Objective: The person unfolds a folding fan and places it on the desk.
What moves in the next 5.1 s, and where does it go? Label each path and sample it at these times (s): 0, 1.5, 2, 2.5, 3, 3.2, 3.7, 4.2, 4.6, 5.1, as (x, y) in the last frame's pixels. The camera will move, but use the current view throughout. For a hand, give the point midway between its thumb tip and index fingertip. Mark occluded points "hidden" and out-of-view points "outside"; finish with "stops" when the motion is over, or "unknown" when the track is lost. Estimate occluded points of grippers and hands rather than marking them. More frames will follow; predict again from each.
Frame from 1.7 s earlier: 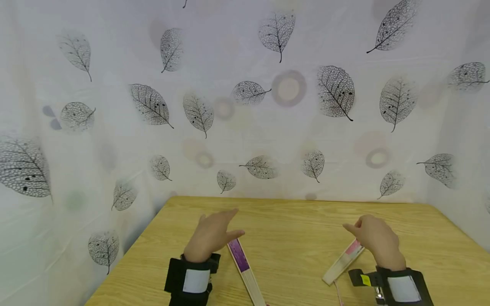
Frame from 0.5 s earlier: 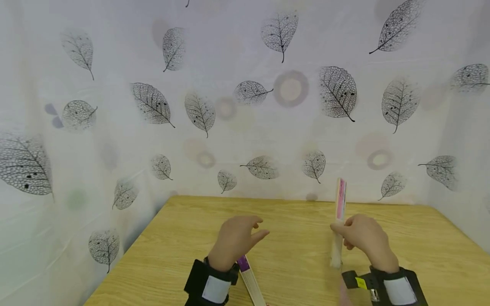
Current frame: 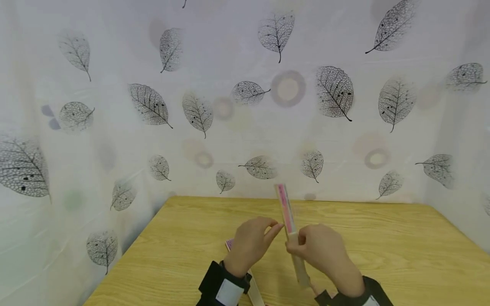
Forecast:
pink folding fan: (292, 234) (277, 224) (284, 224) (284, 222) (284, 222) (284, 222) (284, 221) (285, 219) (285, 215) (285, 214)
left hand: (281, 229) (275, 219) (281, 222) (280, 223) (280, 219) (280, 219) (279, 218) stops
right hand: (296, 249) (284, 244) (281, 240) (281, 237) (282, 237) (283, 238) (283, 237) (287, 235) (288, 231) (289, 230)

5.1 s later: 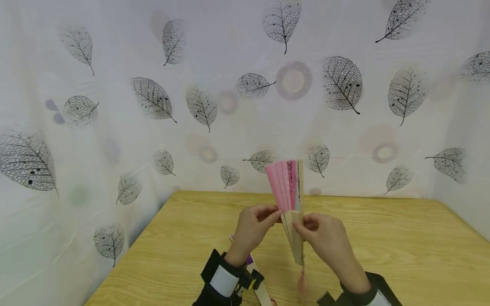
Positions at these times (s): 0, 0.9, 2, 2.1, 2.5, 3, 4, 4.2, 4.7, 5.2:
pink folding fan: (291, 209) (291, 202) (290, 196) (290, 196) (291, 194) (291, 191) (293, 188) (293, 187) (294, 185) (294, 183)
left hand: (282, 211) (278, 207) (273, 204) (272, 204) (271, 203) (268, 200) (268, 199) stops
right hand: (295, 225) (300, 220) (302, 219) (303, 220) (305, 220) (306, 219) (310, 216) (311, 215) stops

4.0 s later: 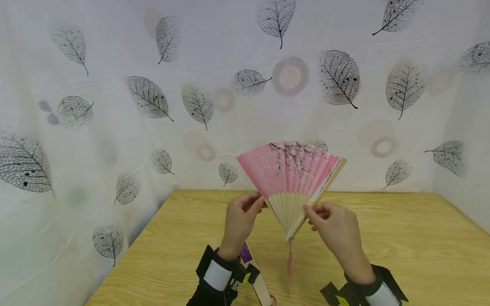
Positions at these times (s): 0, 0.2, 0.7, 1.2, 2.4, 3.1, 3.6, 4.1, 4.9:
pink folding fan: (289, 185) (290, 184) (291, 182) (290, 180) (291, 174) (290, 170) (290, 169) (290, 167) (290, 164)
left hand: (265, 197) (264, 196) (264, 195) (262, 195) (256, 191) (253, 190) (251, 189) (250, 188) (247, 187)
right hand: (307, 213) (308, 212) (310, 211) (310, 209) (313, 205) (314, 204) stops

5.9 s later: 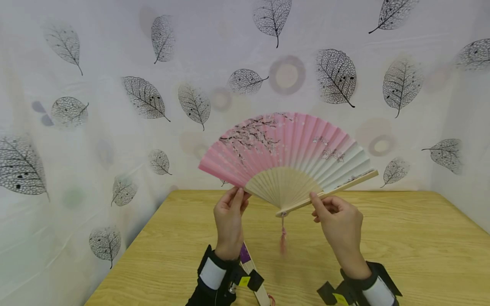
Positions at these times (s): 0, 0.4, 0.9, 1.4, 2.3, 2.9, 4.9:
pink folding fan: (286, 162) (286, 161) (284, 159) (283, 159) (284, 158) (285, 157) (361, 220)
left hand: (243, 186) (242, 187) (238, 187) (237, 187) (238, 189) (238, 190) (322, 226)
right hand: (313, 202) (313, 201) (312, 201) (311, 202) (316, 200) (345, 190) unknown

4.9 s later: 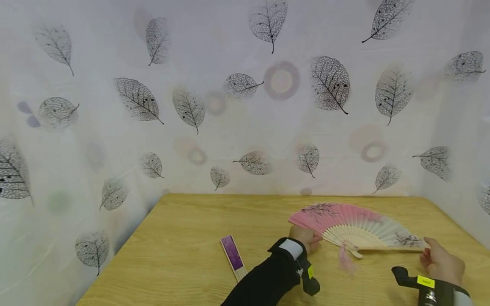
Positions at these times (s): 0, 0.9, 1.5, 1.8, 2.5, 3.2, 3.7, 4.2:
purple folding fan: (239, 269) (239, 269) (238, 275) (237, 277) (297, 220) (279, 216) (277, 206) (283, 205)
left hand: (315, 232) (252, 197) (253, 205) (252, 205) (258, 207) (280, 210) (277, 205) (279, 206)

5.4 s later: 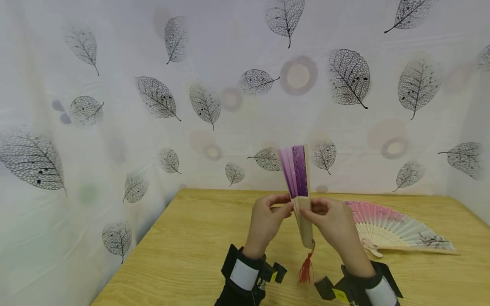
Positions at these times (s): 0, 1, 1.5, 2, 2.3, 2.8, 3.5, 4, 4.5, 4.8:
purple folding fan: (300, 196) (300, 193) (299, 189) (300, 187) (301, 186) (301, 184) (300, 178) (299, 175) (299, 172) (299, 169)
left hand: (293, 200) (289, 198) (286, 196) (284, 195) (282, 194) (280, 193) (274, 191) (272, 189) (269, 188) (267, 187)
right hand: (303, 207) (303, 205) (305, 203) (307, 203) (308, 203) (310, 204) (312, 203) (315, 201) (317, 199) (319, 198)

